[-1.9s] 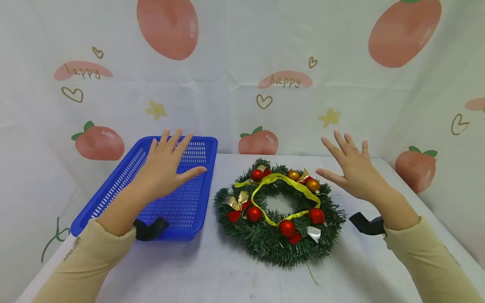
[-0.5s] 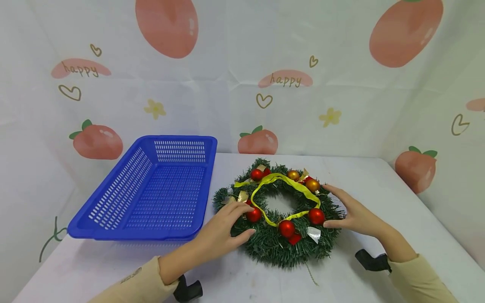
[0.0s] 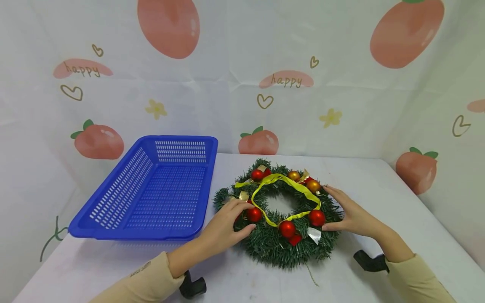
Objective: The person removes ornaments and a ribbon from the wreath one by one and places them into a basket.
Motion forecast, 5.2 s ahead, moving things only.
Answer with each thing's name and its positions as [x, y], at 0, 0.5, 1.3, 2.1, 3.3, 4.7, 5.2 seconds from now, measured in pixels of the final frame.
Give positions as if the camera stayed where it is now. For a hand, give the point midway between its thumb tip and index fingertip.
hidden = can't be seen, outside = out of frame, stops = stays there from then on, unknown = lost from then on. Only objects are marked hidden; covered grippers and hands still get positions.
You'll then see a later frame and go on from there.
red ball ornament: [255, 215] [255, 214] [255, 214] [257, 216] [233, 194] [178, 151] [173, 149]
left hand: [253, 218] [253, 216] [253, 216] [256, 217] [230, 198] [173, 151] [167, 150]

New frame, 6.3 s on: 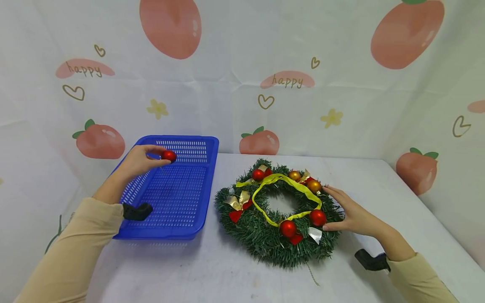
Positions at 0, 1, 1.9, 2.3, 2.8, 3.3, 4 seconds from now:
red ball ornament: [169, 157] [168, 184] stops
left hand: [164, 157] [170, 160] [253, 221] [271, 233] [283, 230] [288, 230] [288, 232]

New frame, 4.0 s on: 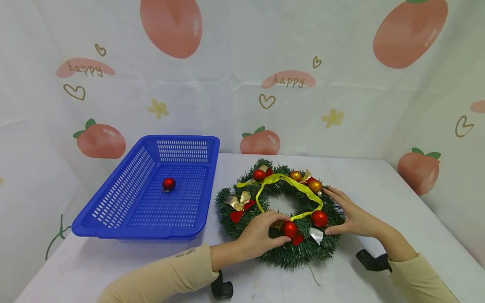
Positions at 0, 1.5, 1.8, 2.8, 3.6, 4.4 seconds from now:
red ball ornament: [289, 229] [260, 205] [246, 194] [214, 168] [194, 153] [185, 150]
left hand: [289, 232] [258, 207] [244, 196] [210, 170] [189, 153] [179, 149]

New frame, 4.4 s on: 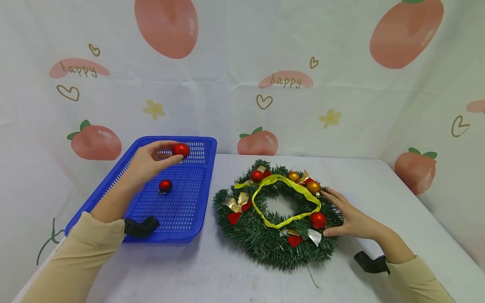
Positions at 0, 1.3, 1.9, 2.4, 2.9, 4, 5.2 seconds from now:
red ball ornament: [181, 151] [174, 163] [173, 169] [199, 175] stops
left hand: [176, 150] [169, 164] [169, 170] [182, 170] [242, 208] [312, 218] [314, 218]

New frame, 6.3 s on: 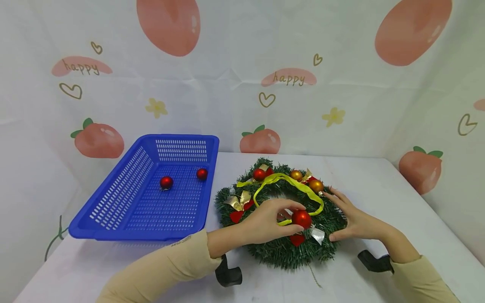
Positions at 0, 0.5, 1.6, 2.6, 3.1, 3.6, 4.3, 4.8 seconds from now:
red ball ornament: [301, 220] [289, 214] [254, 188] [215, 159] [199, 154] [184, 152] [179, 164] [175, 166]
left hand: [302, 222] [290, 217] [254, 188] [211, 159] [194, 154] [179, 152] [176, 165] [172, 168]

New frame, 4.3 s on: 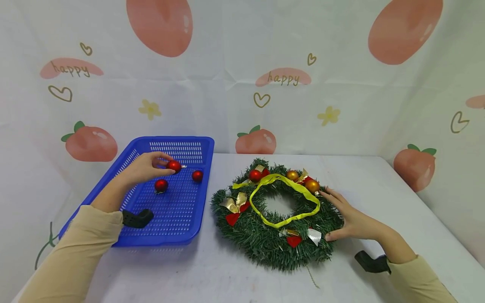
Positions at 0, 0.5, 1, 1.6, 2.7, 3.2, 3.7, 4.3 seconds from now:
red ball ornament: [174, 167] [169, 169] [149, 203] stops
left hand: [170, 168] [166, 170] [170, 168] [208, 168] [259, 167] [259, 167] [257, 174] [257, 173]

